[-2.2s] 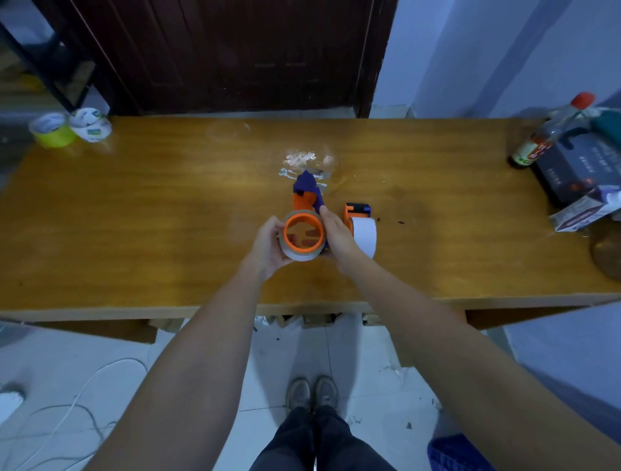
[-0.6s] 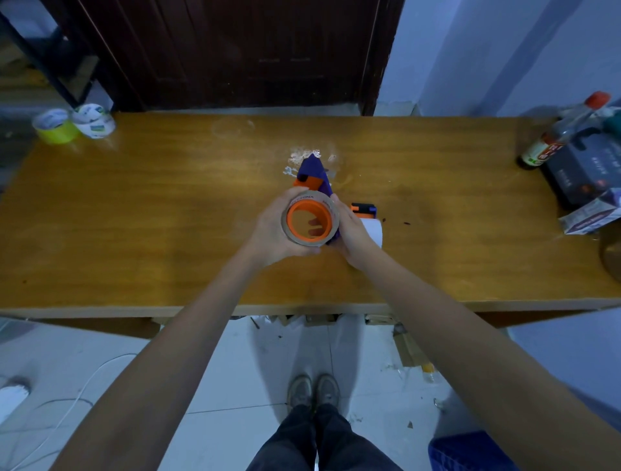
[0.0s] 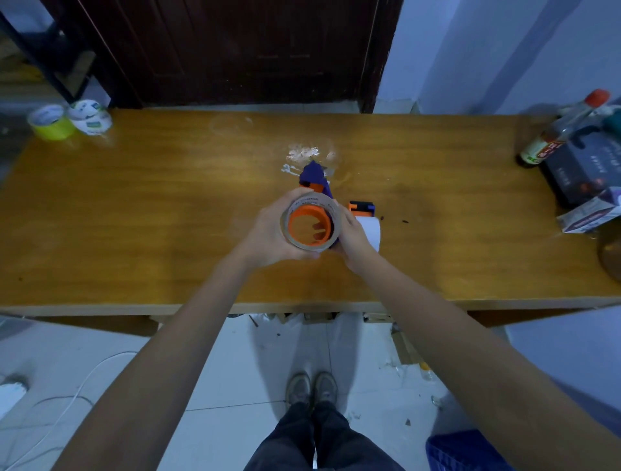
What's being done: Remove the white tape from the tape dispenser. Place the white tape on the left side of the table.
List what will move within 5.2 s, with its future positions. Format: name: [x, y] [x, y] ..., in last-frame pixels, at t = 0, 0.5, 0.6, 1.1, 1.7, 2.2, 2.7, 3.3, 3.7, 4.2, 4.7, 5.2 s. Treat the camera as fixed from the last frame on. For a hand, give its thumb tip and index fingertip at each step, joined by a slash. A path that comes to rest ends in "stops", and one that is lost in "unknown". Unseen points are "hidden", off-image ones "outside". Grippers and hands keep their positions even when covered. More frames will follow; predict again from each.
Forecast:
orange and blue tape dispenser: [313, 194] [317, 215] [317, 218] [311, 231] [317, 232] stops
white tape roll: [311, 222] [276, 215] [280, 212] [293, 208] [297, 220] [231, 248] [112, 281] [25, 271] [6, 240] [30, 195] [68, 176] [61, 174]
left hand: [323, 259]/[314, 193] [288, 213]/[265, 207] [293, 214]/[273, 207] [311, 216]/[277, 190] [315, 233]/[283, 201] [247, 269]/[194, 229] [37, 316]/[59, 307] outside outside outside outside outside
right hand: [331, 203]/[322, 203] [331, 203]/[320, 216] [331, 206]/[317, 215] [320, 243]/[317, 249] [329, 251]/[324, 266] [239, 247]/[238, 254] [87, 288]/[97, 289] outside outside outside [18, 155]/[35, 165] [23, 124]/[28, 111]

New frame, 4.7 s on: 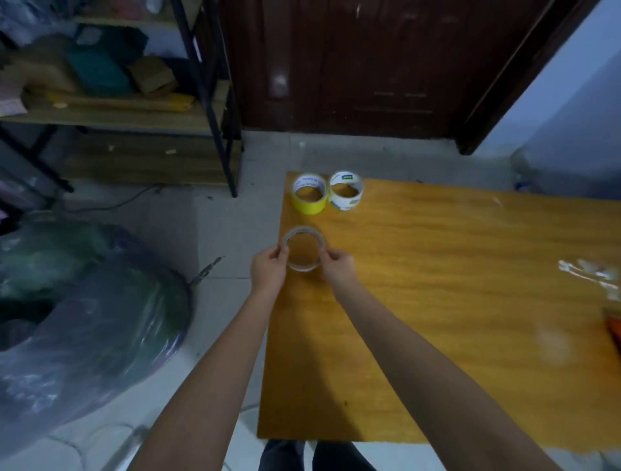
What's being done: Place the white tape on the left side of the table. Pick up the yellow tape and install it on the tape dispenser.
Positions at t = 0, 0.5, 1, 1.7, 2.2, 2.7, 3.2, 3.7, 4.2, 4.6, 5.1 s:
orange and blue tape dispenser: [615, 330] [615, 330] [615, 330] [615, 330] [615, 330] [615, 330] [615, 330] [615, 330] [615, 330] [615, 330] [620, 346]
white tape roll: [304, 249] [303, 247] [301, 241] [304, 192] stops
yellow tape roll: [310, 193] [310, 193] [308, 186] [359, 210] [436, 300] [590, 424] outside outside outside outside outside
left hand: [287, 245]/[295, 253] [299, 260]/[291, 237] [308, 286]/[300, 251] [335, 204]/[322, 199] [435, 289]/[430, 284] [588, 409]/[564, 388] outside outside outside outside outside
right hand: [320, 247]/[318, 252] [320, 210]/[316, 192] [320, 198]/[309, 185] [370, 234]/[363, 223] [466, 315]/[456, 312] outside/[605, 445] outside outside outside outside outside

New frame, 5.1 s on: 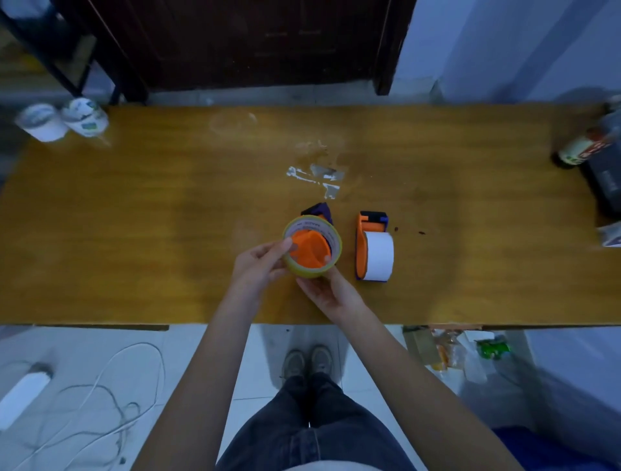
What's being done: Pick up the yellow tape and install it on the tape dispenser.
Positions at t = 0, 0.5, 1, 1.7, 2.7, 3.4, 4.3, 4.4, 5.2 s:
orange and blue tape dispenser: [313, 239] [305, 227] [299, 241] [291, 237] [334, 246] [324, 257] [304, 270] stops
yellow tape roll: [311, 246] [296, 243] [286, 256] [290, 260] [320, 252] [318, 272] [311, 304] [310, 299] [305, 300]
left hand: [290, 242]/[291, 244] [280, 226]/[281, 231] [272, 236]/[284, 241] [280, 240]/[280, 242] [319, 294]/[319, 233] [297, 237]/[294, 245] [281, 181]/[279, 189] [282, 175]/[283, 180] [280, 166]/[279, 173]
right hand: [319, 258]/[309, 260] [311, 256]/[312, 244] [316, 246]/[306, 245] [313, 233]/[315, 231] [320, 255]/[317, 246] [311, 277]/[308, 260] [306, 303]/[296, 274] stops

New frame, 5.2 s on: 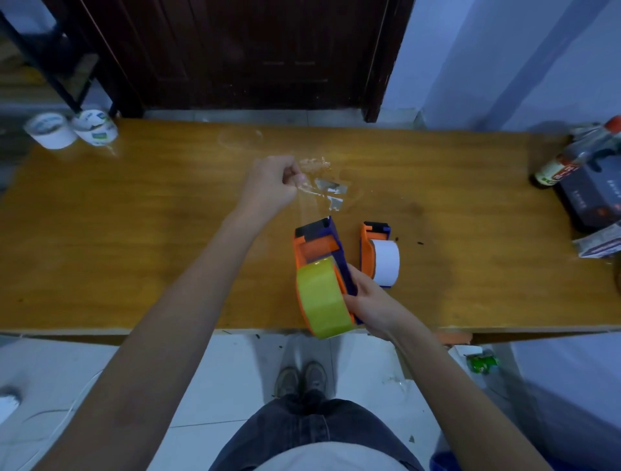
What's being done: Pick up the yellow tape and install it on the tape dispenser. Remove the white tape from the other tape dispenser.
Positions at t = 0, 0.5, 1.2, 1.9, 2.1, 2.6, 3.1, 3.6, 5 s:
orange and blue tape dispenser: [321, 267] [323, 263] [332, 254] [327, 249] [314, 242] stops
orange and blue tape dispenser: [377, 253] [377, 253] [377, 253] [377, 253] [377, 253] [377, 253] [377, 253] [377, 253] [409, 226]
yellow tape roll: [324, 298] [325, 294] [344, 283] [341, 271] [334, 266] [316, 277] stops
white tape roll with green core: [385, 262] [385, 262] [385, 262] [385, 262] [385, 262] [385, 262] [385, 262] [385, 262] [409, 247]
left hand: [302, 174]/[300, 180] [328, 163]/[332, 166] [328, 237]/[325, 248] [326, 253]/[325, 234] [315, 243]/[306, 220] [315, 244]/[299, 226] [317, 241]/[295, 227] [403, 254]/[366, 229] [421, 275]/[399, 222]
right hand: [323, 300]/[315, 271] [315, 294]/[315, 263] [321, 277]/[311, 261] [323, 264]/[311, 261] [352, 251]/[331, 254] [331, 256]/[332, 261] [339, 244]/[342, 261] [400, 263]/[385, 274] [424, 250]/[417, 235]

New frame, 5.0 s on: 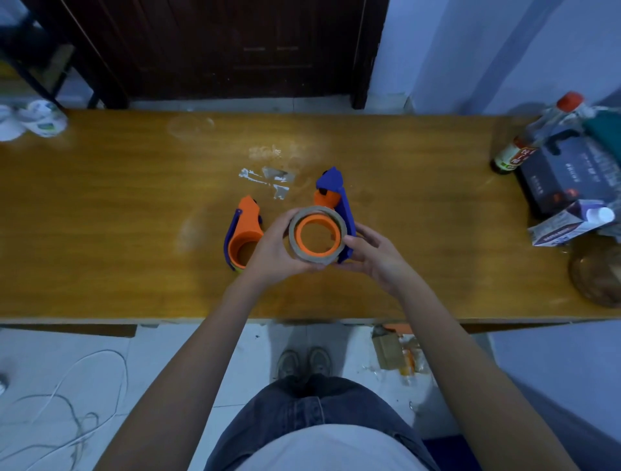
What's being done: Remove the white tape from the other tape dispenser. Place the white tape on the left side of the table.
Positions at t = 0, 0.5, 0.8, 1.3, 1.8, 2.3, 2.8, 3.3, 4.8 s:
orange and blue tape dispenser: [330, 214] [322, 233] [320, 220] [314, 235] [306, 248] [308, 241] stops
white tape roll with green core: [317, 235] [306, 202] [274, 207] [292, 207] [300, 226] [257, 219] [146, 244] outside [16, 161]
left hand: [330, 264]/[313, 209] [321, 236]/[295, 179] [288, 222]/[263, 198] [308, 228]/[281, 190] [317, 251]/[292, 206] [283, 243]/[242, 196] [122, 262]/[136, 261] outside outside
right hand: [341, 238]/[340, 223] [337, 245]/[337, 232] [338, 239]/[337, 229] [313, 247]/[317, 247] [321, 255]/[320, 257] [294, 209]/[292, 210] [158, 236]/[163, 236] outside/[3, 292] [15, 159]/[26, 171]

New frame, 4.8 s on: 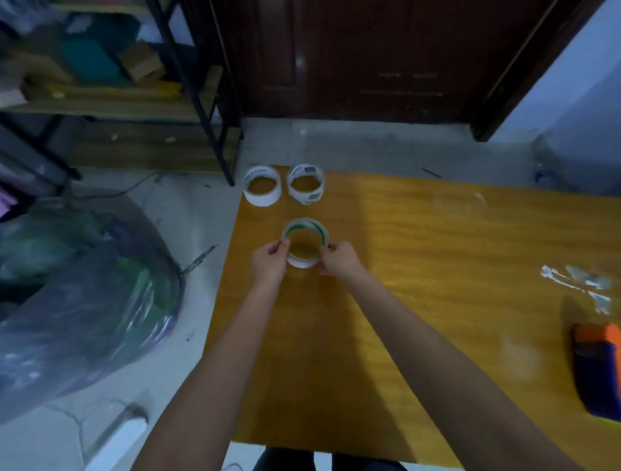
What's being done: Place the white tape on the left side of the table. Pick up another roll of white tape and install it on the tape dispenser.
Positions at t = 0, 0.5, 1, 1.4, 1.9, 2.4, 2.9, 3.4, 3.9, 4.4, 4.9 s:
white tape roll with green core: [305, 242] [299, 235] [300, 233] [304, 190] stops
white tape roll with printed label: [306, 184] [306, 184] [312, 181] [360, 178] [390, 239] [546, 390] outside outside outside outside outside
left hand: [287, 238]/[285, 241] [279, 225]/[275, 225] [299, 283]/[296, 247] [309, 226]/[305, 194] [376, 236]/[370, 230] [532, 380]/[520, 359] outside outside outside outside outside
right hand: [320, 246]/[317, 255] [319, 226]/[327, 226] [313, 191]/[318, 191] [357, 194]/[365, 189] [389, 265]/[396, 255] [575, 423]/[559, 407] outside outside outside outside outside

